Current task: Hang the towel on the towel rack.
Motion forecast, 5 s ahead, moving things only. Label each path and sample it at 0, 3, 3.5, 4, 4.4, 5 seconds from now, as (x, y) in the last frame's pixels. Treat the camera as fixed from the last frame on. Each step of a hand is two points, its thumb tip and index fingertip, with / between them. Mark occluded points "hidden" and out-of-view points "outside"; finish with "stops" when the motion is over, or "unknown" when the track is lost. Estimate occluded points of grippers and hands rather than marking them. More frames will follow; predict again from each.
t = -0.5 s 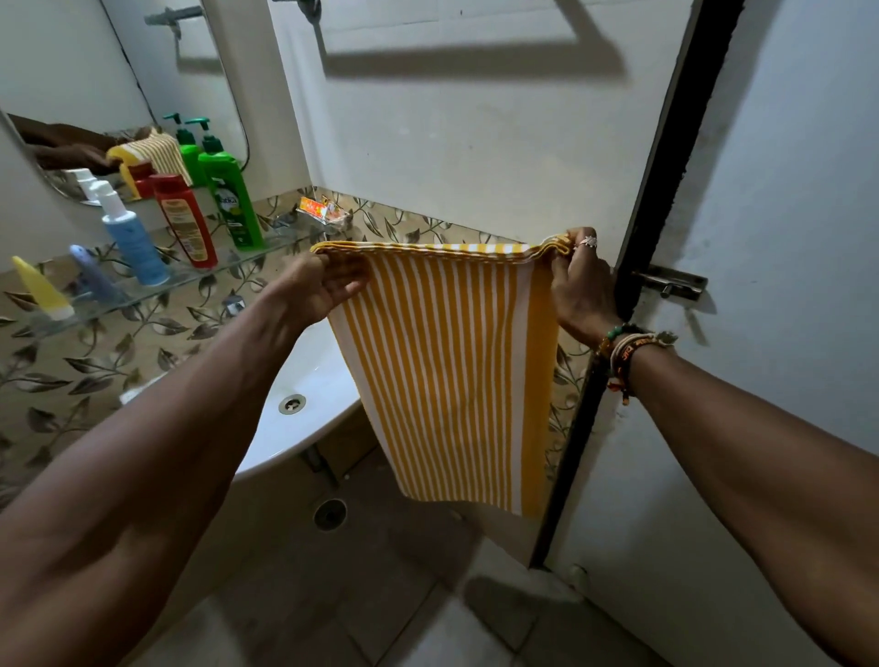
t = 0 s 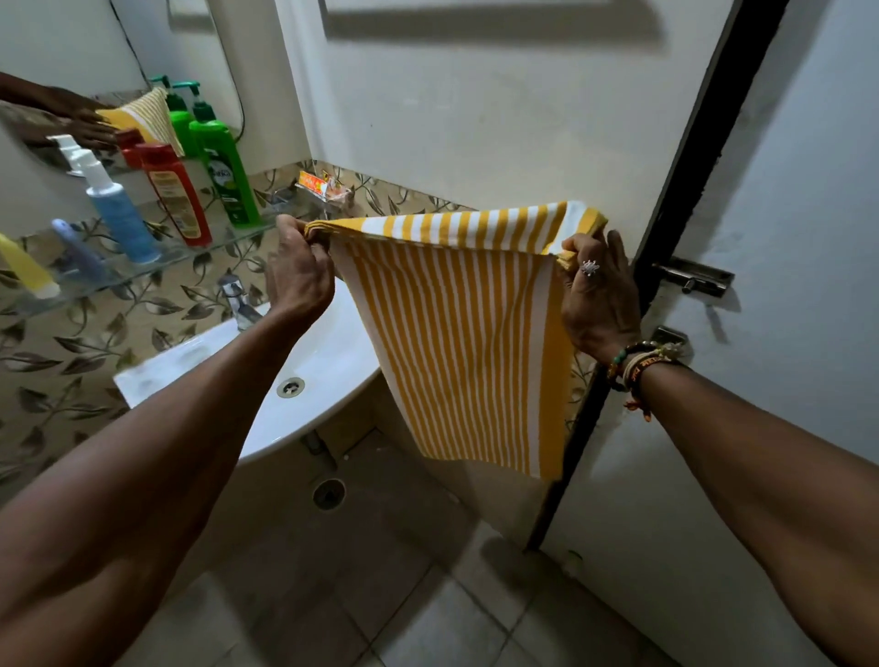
yellow and white striped towel: (464, 337) (390, 73) (399, 100) (380, 105) (367, 87) (374, 91)
left hand: (307, 239)/(305, 232) outside outside outside outside outside
right hand: (571, 260)/(575, 241) outside outside outside outside outside

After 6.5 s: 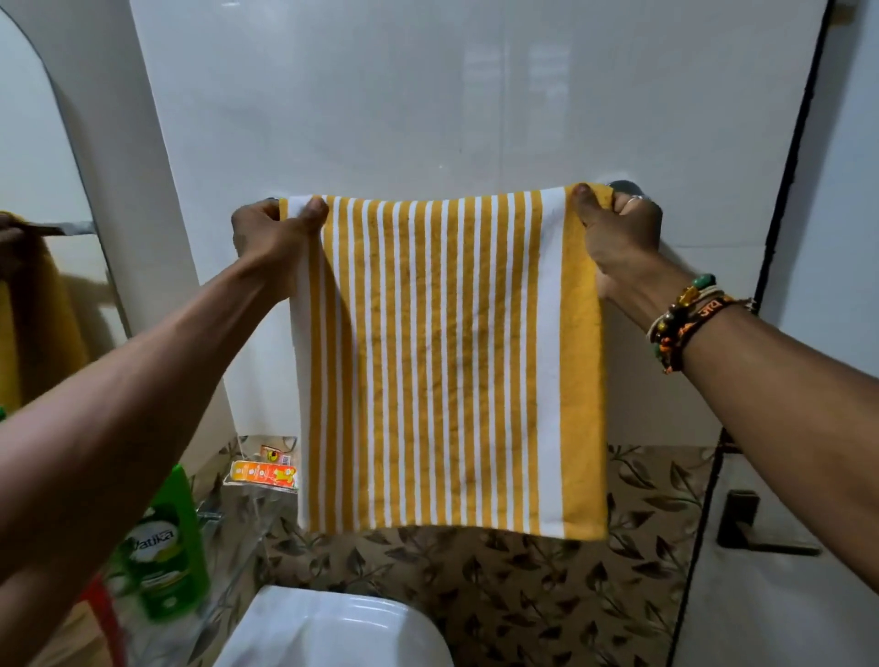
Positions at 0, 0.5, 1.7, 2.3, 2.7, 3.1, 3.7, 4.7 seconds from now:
yellow and white striped towel: (446, 360) (455, 334) (460, 323) (458, 319) (458, 317) (459, 317) (462, 325) (528, 327)
left hand: (323, 197)/(313, 211) (360, 274)/(343, 274) (369, 424)/(357, 416) (368, 433)/(360, 431) (370, 429)/(354, 428) (374, 423)/(357, 433) (378, 437)/(329, 411) (651, 382)/(588, 381)
right hand: (578, 183)/(590, 205) (538, 272)/(562, 267) (560, 436)/(566, 427) (553, 450)/(568, 447) (548, 439)/(559, 429) (551, 436)/(563, 436) (572, 413)/(584, 405) (594, 410)/(582, 396)

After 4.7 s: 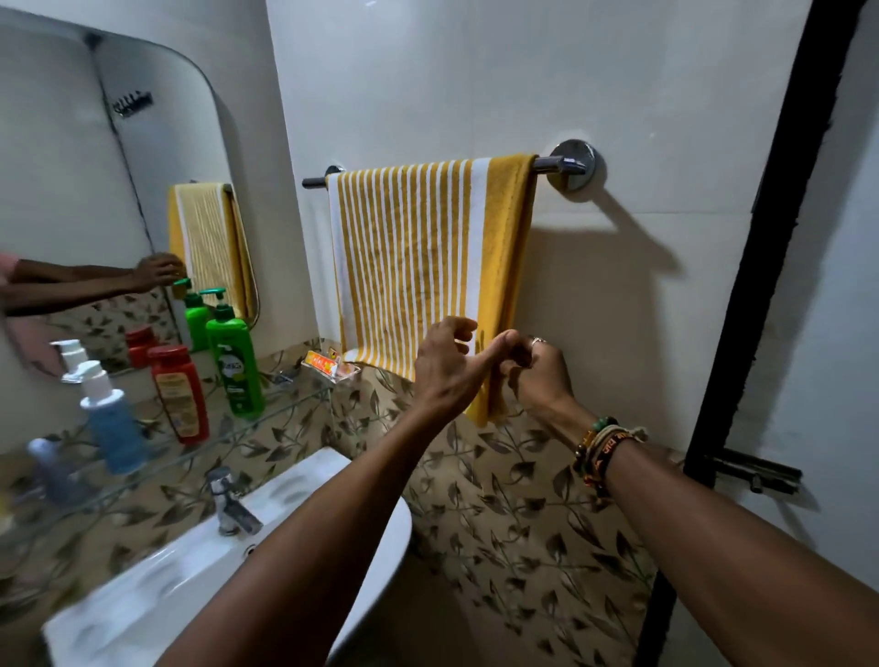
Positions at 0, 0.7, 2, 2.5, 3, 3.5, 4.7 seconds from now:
yellow and white striped towel: (423, 268) (431, 268) (434, 268) (431, 271) (418, 276) (419, 272) (388, 269)
left hand: (511, 332)/(478, 326) (440, 351)/(445, 350) (508, 394)/(505, 387) (478, 395)/(465, 372) (375, 243)/(352, 230) (358, 224)/(363, 231) (380, 208)/(363, 164)
right hand: (501, 359)/(495, 345) (514, 353)/(503, 351) (505, 363)/(499, 379) (484, 359)/(539, 342) (495, 222)/(531, 223) (494, 254)/(502, 257) (400, 205)/(410, 169)

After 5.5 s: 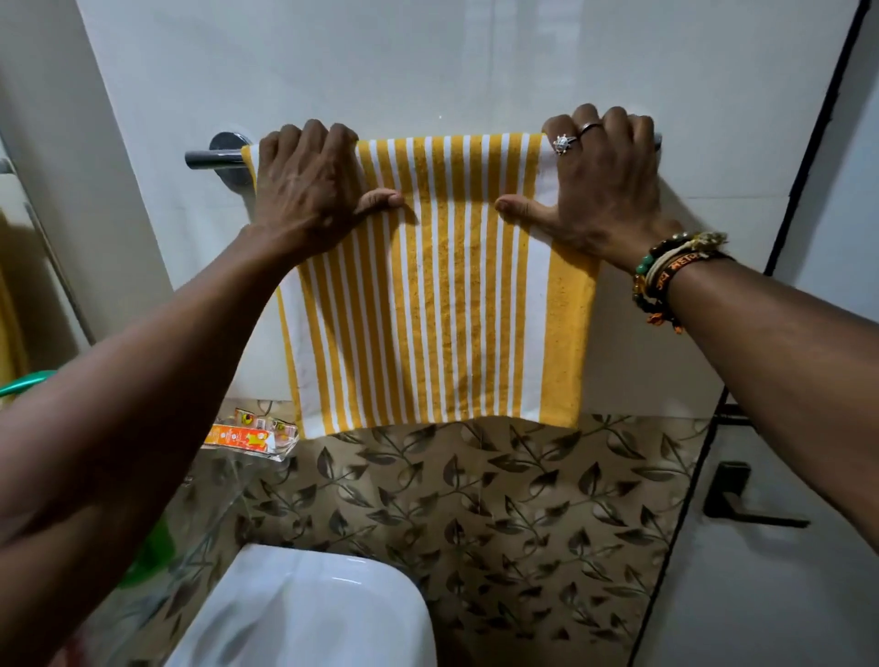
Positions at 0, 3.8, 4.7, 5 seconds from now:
yellow and white striped towel: (437, 282) (459, 286) stops
left hand: (399, 192)/(342, 145) (389, 214)/(302, 142) (384, 227)/(303, 145) (387, 231)/(307, 147)
right hand: (497, 194)/(565, 138) (530, 207)/(565, 122) (529, 216)/(571, 119) (526, 219)/(571, 118)

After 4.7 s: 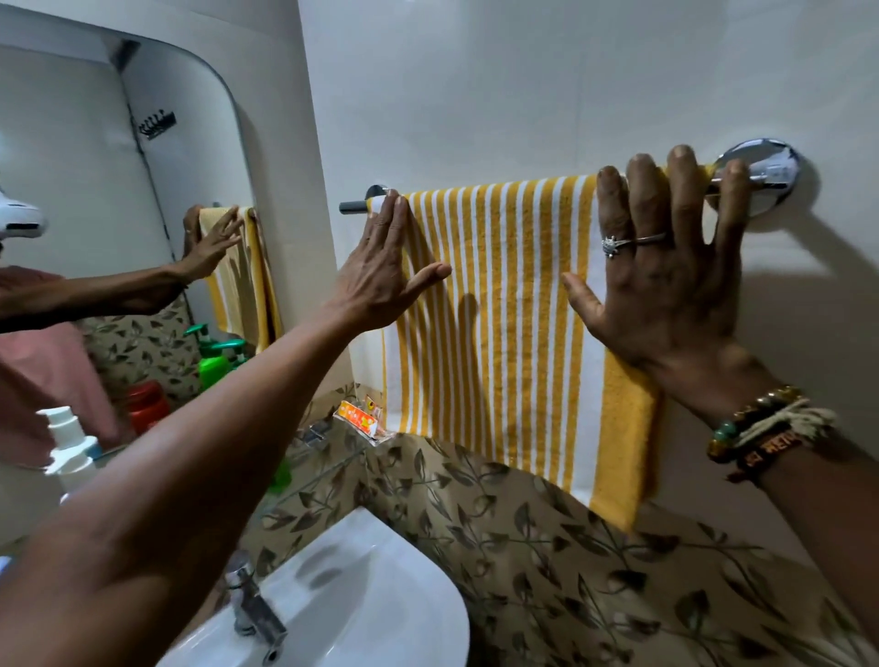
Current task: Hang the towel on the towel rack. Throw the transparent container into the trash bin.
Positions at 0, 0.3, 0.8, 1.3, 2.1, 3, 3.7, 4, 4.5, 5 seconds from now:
left hand: (446, 265)/(397, 197) (443, 270)/(399, 198) (442, 267)/(397, 198) (442, 273)/(396, 199) (431, 344)/(403, 266) (362, 467)/(340, 414) (349, 431)/(335, 431) (356, 419)/(359, 435) (368, 426)/(370, 437) (363, 450)/(363, 451)
right hand: (576, 264)/(623, 160) (572, 267)/(624, 158) (562, 267)/(618, 160) (565, 263)/(623, 160) (528, 335)/(565, 232) (353, 474)/(353, 413) (383, 410)/(387, 412) (385, 405)/(379, 405) (383, 414)/(372, 414) (367, 428)/(367, 426)

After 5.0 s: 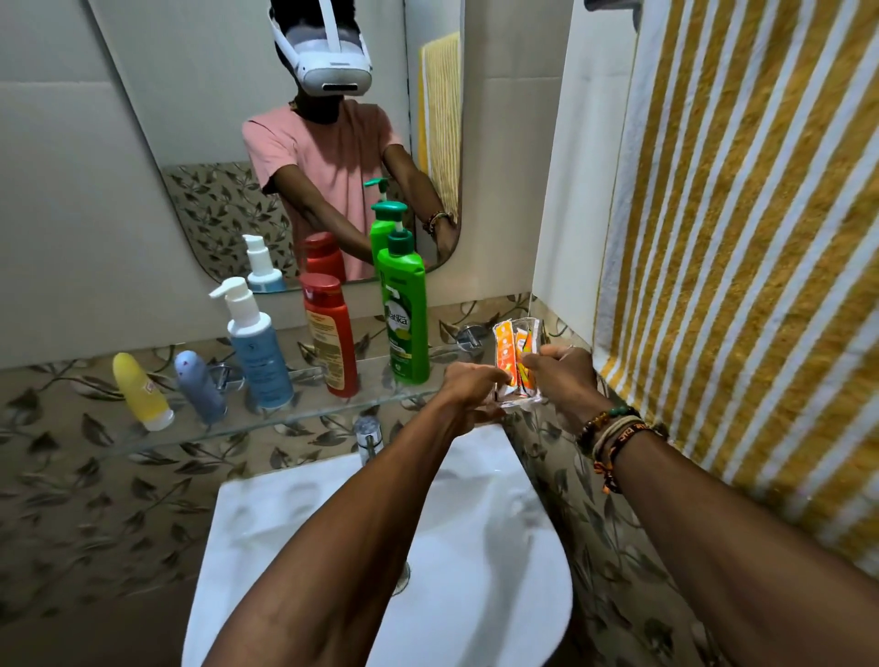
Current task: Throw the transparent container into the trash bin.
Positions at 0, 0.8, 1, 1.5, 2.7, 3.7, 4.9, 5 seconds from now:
transparent container with orange packets: (516, 362) (422, 455) (384, 496) (297, 572) outside outside outside outside
left hand: (510, 383)/(511, 384) (408, 488)/(413, 467) (369, 534)/(371, 493) (286, 598)/(279, 572) outside outside outside outside
right hand: (523, 359)/(525, 355) (435, 445)/(439, 463) (393, 501)/(399, 496) (304, 582)/(336, 553) outside outside outside outside

